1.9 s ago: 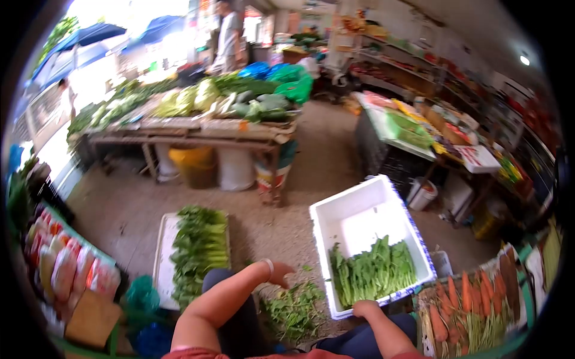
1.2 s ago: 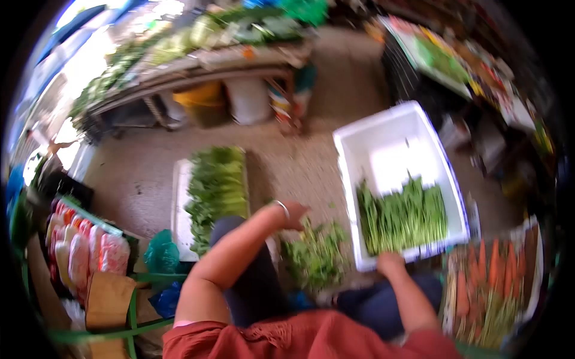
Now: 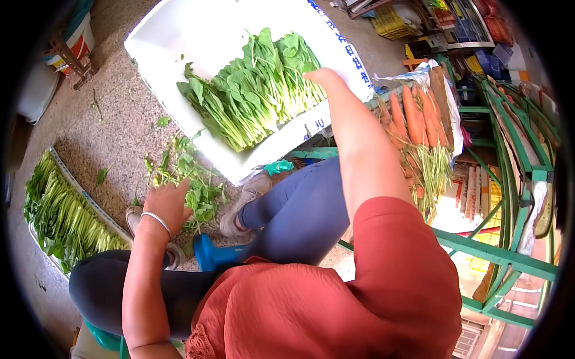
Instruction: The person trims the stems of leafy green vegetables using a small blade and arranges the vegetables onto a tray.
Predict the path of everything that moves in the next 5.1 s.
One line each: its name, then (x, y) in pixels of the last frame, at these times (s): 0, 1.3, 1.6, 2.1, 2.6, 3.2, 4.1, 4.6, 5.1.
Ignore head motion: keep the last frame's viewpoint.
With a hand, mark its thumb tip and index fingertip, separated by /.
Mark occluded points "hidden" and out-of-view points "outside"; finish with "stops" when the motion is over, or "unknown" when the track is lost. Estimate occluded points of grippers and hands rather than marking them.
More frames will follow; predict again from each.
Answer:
bunch of leafy green vegetables: (295, 72) (287, 75) (276, 77) (258, 75) (271, 79) (257, 87) (254, 83) (249, 101) (252, 100)
left hand: (188, 213)/(184, 181) (187, 214)/(183, 184) (190, 212)/(186, 183) (223, 134)/(217, 136) (258, 72)/(264, 89) (242, 89)/(249, 94) (236, 87)/(247, 87) (263, 122)/(263, 115) (269, 130)/(270, 117)
right hand: (301, 77)/(314, 76) (288, 87)/(305, 90) (282, 92)/(296, 84) (272, 93)/(284, 82) (266, 89)/(279, 85) (277, 105)/(277, 108) (246, 84)/(244, 95) (268, 131)/(268, 113) (267, 97)/(258, 115)

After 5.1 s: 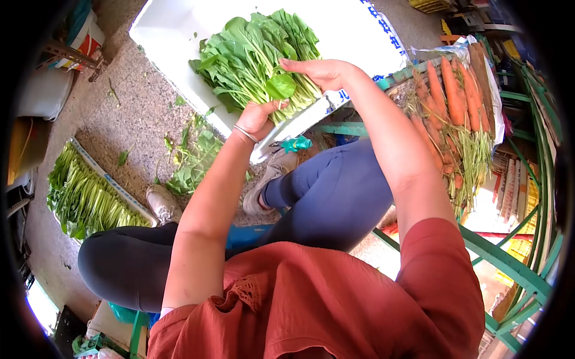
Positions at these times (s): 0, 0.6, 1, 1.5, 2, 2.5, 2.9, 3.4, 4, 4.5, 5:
bunch of leafy green vegetables: (250, 68) (250, 66) (242, 68) (131, 86) (76, 195) (119, 201) (130, 206) (119, 261) (154, 240) (145, 242) (145, 248)
left hand: (285, 102)/(287, 88) (272, 92)/(270, 77) (275, 103)/(275, 88) (187, 111)/(190, 80) (154, 231)/(128, 201) (198, 254)/(172, 196) (196, 252)/(153, 213) (195, 269)/(146, 235) (175, 256)/(140, 208) (172, 253)/(116, 215) (175, 255)/(126, 220)
right hand: (278, 65)/(273, 86) (273, 56)/(272, 69) (264, 108)/(267, 94) (190, 151)/(182, 79) (171, 242)/(135, 204) (205, 252)/(172, 198) (196, 243)/(168, 184) (198, 253)/(181, 229) (179, 196)/(152, 133) (232, 201)/(181, 136) (179, 193)/(168, 178)

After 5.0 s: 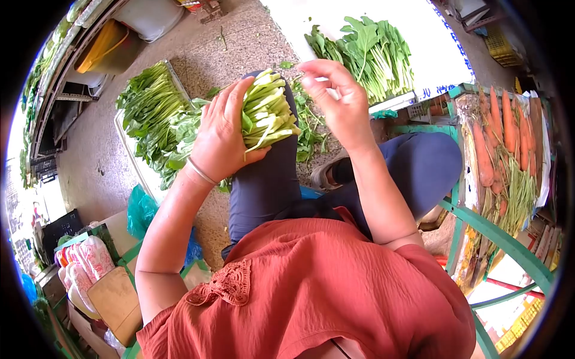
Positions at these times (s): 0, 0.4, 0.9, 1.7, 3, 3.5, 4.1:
left hand: (259, 144)/(250, 77) (262, 146)/(243, 77) (261, 145)/(245, 77) (267, 142)/(263, 72) (266, 146)/(260, 73) (261, 143)/(238, 76) (260, 142)/(248, 84)
right hand: (315, 71)/(308, 63) (261, 90)/(258, 85) (310, 86)/(309, 77) (263, 122)/(284, 101) (274, 98)/(283, 103) (343, 52)/(310, 54) (310, 57)/(273, 32)

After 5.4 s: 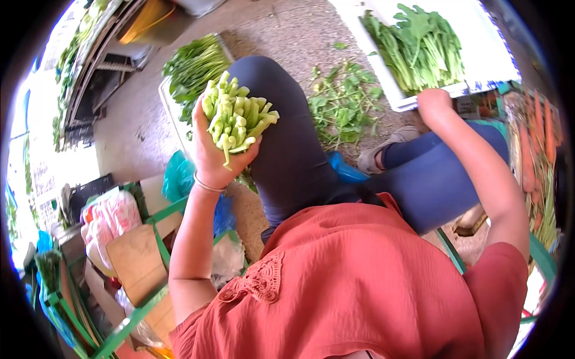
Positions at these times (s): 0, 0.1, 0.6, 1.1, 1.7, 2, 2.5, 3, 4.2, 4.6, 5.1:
bunch of leafy green vegetables: (235, 115) (225, 127) (216, 114) (236, 95) (245, 92) (246, 95) (257, 91) (263, 87) (270, 83) (273, 85) (276, 84)
small blade with teal handle: hidden hidden (267, 106) (262, 97) (295, 77) (275, 80) (283, 79) (293, 72) (302, 41) (287, 45) (297, 45)
left hand: (257, 137)/(211, 93) (250, 146)/(202, 107) (241, 130)/(214, 103) (260, 115)/(228, 80) (265, 115)/(227, 73) (267, 118)/(232, 73) (276, 117)/(241, 69) (282, 113)/(248, 63) (279, 111)/(253, 57) (281, 115)/(255, 59) (284, 115)/(258, 57)
right hand: (428, 107)/(426, 105) (434, 101)/(431, 99) (273, 118)/(265, 102) (266, 111)/(268, 89) (304, 87)/(295, 74) (285, 88)/(272, 80) (292, 93)/(279, 66) (296, 86)/(287, 66) (303, 56)/(295, 43) (292, 59)/(278, 45) (300, 51)/(292, 44)

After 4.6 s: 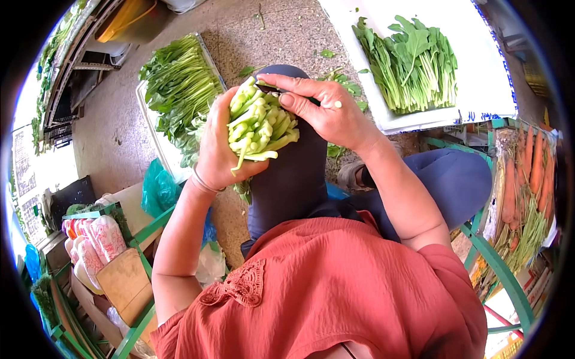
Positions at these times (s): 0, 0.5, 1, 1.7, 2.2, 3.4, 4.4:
bunch of leafy green vegetables: (256, 121) (259, 121) (264, 121) (267, 116) (265, 120) (261, 117) (262, 116)
small blade with teal handle: (277, 91) (286, 83) (282, 98) (293, 79) (286, 96) (290, 113) (288, 114)
left hand: (264, 154)/(236, 89) (267, 154)/(241, 88) (276, 153)/(250, 84) stops
right hand: (280, 101)/(265, 80) (289, 85)/(280, 73) (288, 106)/(273, 80) (297, 83)/(288, 63) (297, 100)/(274, 77) (300, 123)/(284, 94) (297, 120)/(278, 94)

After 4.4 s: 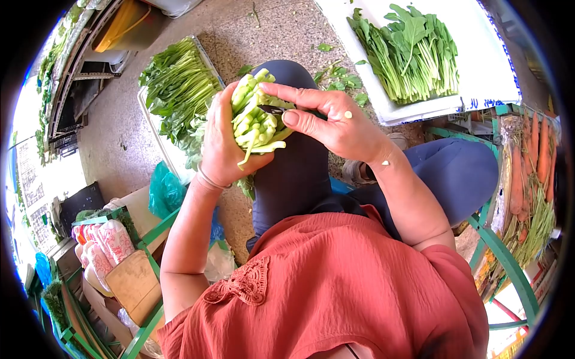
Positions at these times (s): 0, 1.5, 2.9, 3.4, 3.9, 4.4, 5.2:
bunch of leafy green vegetables: (254, 115) (261, 115) (268, 123) (275, 122) stops
small blade with teal handle: (277, 111) (297, 136) (306, 155) (328, 145) (335, 139) (314, 139) (309, 133)
left hand: (268, 148)/(237, 83) (272, 144)/(240, 83) (288, 138)/(250, 88) (294, 136)/(260, 86) (296, 135)/(260, 86) (296, 134)/(261, 85) (288, 136)/(256, 84)
right hand: (286, 116)/(266, 92) (302, 147)/(294, 107) (309, 172)/(310, 132) (331, 152)/(323, 130) (340, 151)/(337, 122) (318, 153)/(299, 129) (310, 138)/(299, 123)

